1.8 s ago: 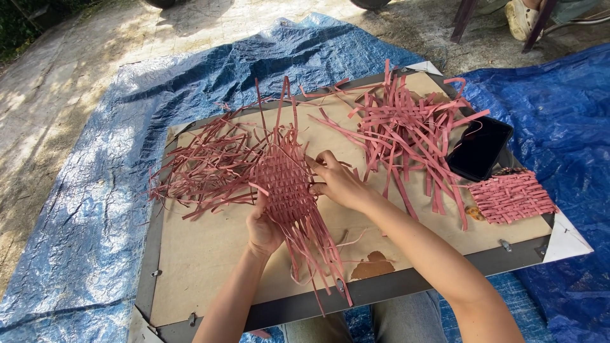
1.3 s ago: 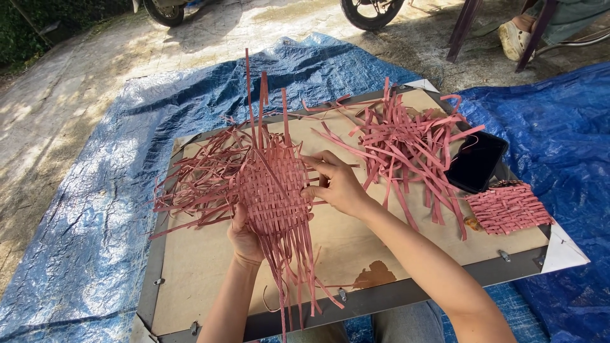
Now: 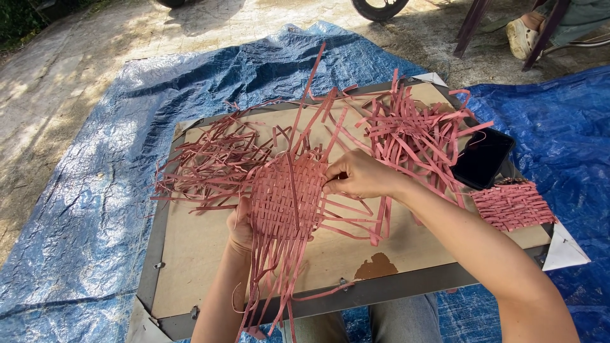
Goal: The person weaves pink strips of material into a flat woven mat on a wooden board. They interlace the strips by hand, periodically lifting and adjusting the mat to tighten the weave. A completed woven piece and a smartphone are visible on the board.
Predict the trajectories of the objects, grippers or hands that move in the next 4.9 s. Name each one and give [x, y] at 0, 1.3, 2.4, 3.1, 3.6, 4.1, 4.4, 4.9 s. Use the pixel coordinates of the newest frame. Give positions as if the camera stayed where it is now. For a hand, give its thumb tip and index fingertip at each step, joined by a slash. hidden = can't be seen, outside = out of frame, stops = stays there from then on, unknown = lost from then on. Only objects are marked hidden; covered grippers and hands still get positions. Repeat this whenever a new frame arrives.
unfinished pink woven mat with loose strip ends: [287, 197] [284, 153] [294, 167] stops
left hand: [235, 186]/[275, 172] [297, 195]/[299, 182] [308, 183]/[304, 181] [304, 180]/[302, 176] [305, 185]/[303, 181] [311, 183]/[306, 176] [317, 188]/[309, 181] [317, 184]/[310, 184]
right hand: [325, 190]/[324, 191] [316, 172]/[320, 179] [322, 180]/[327, 183] [320, 184]/[322, 182] [334, 172]/[334, 175] [322, 178]/[327, 181] stops

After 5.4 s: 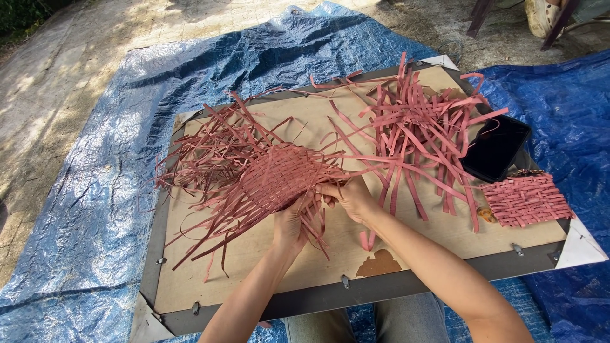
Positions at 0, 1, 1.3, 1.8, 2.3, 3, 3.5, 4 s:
unfinished pink woven mat with loose strip ends: [285, 176] [275, 169] [274, 170] [281, 171] stops

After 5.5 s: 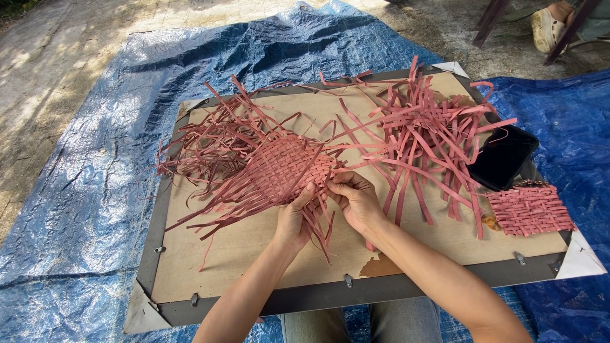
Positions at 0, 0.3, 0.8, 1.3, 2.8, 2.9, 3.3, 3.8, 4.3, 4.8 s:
left hand: [314, 184]/[313, 183] [314, 183]/[315, 185] [314, 184]/[319, 185] [318, 185]/[323, 183] [325, 190]/[322, 185] [323, 190]/[322, 189] [323, 191]/[324, 184] [322, 194]/[323, 192] [320, 195]/[315, 186] [319, 196]/[318, 189]
right hand: [329, 181]/[335, 181] [328, 185]/[333, 182] [329, 178]/[337, 175] [330, 179]/[336, 176] [329, 183]/[337, 179] [328, 183]/[334, 178] [330, 183]/[326, 186] [327, 190]/[325, 190] [327, 194]/[325, 186] [329, 189]/[327, 188]

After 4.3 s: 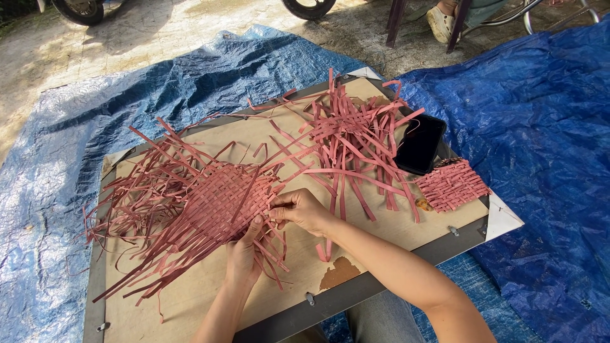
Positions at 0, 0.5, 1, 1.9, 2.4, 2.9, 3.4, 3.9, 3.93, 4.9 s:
right hand: [270, 215]/[268, 207] [270, 210]/[269, 209] [270, 207]/[274, 213] [267, 208]/[271, 213] [267, 213]/[271, 220] [267, 210]/[267, 212] [269, 213]/[272, 209] [269, 214]/[272, 207] [268, 214]/[271, 207] [265, 214]/[267, 207]

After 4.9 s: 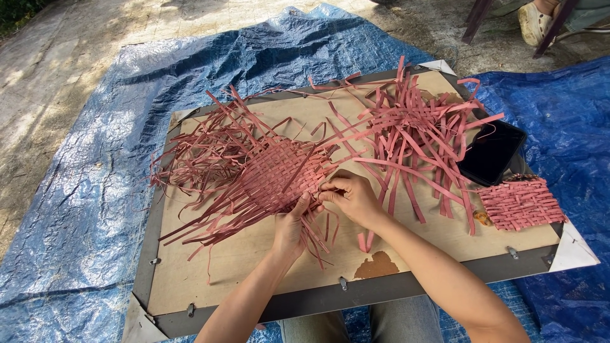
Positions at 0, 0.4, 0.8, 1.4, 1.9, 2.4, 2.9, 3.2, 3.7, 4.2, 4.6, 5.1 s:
unfinished pink woven mat with loose strip ends: [283, 174] [283, 175] [283, 176] [281, 178] [282, 177] [281, 174] [283, 178] [286, 177] [288, 171] [301, 189] [305, 195] [306, 193]
left hand: [309, 193]/[307, 189] [308, 193]/[306, 191] [310, 194]/[306, 190] [308, 194]/[308, 188] [314, 194]/[313, 189] [309, 193]/[310, 196] [311, 196]/[310, 196] [312, 196]/[311, 193] [301, 193]/[300, 186] [306, 210]/[306, 203] [293, 230]/[284, 250] [319, 212]/[326, 208]
right hand: [318, 193]/[321, 187] [322, 193]/[320, 196] [313, 203]/[321, 193] [312, 194]/[318, 199] [318, 187]/[321, 200] [325, 184]/[329, 185] [315, 194]/[325, 195] [317, 193]/[333, 191] [328, 187]/[333, 174] [351, 190]/[351, 178] [353, 192]/[350, 181] [366, 184]/[366, 169]

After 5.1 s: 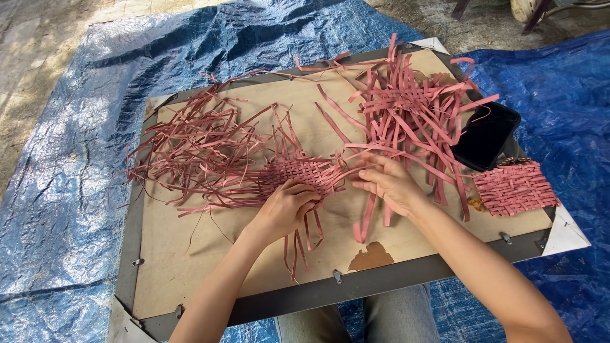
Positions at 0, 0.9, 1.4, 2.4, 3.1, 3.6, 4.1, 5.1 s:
left hand: [311, 204]/[317, 200] [324, 208]/[325, 204] [324, 209]/[326, 206] [327, 209]/[328, 190] [330, 210]/[332, 192] [329, 207]/[329, 197] [327, 199]/[328, 195] [324, 206]/[325, 199]
right hand: [359, 173]/[359, 157] [346, 215]/[351, 215] [347, 205]/[349, 204] [339, 194]/[339, 191] [346, 188]/[340, 186] [342, 186]/[342, 187] [332, 187]/[334, 187] [337, 199]/[326, 178]

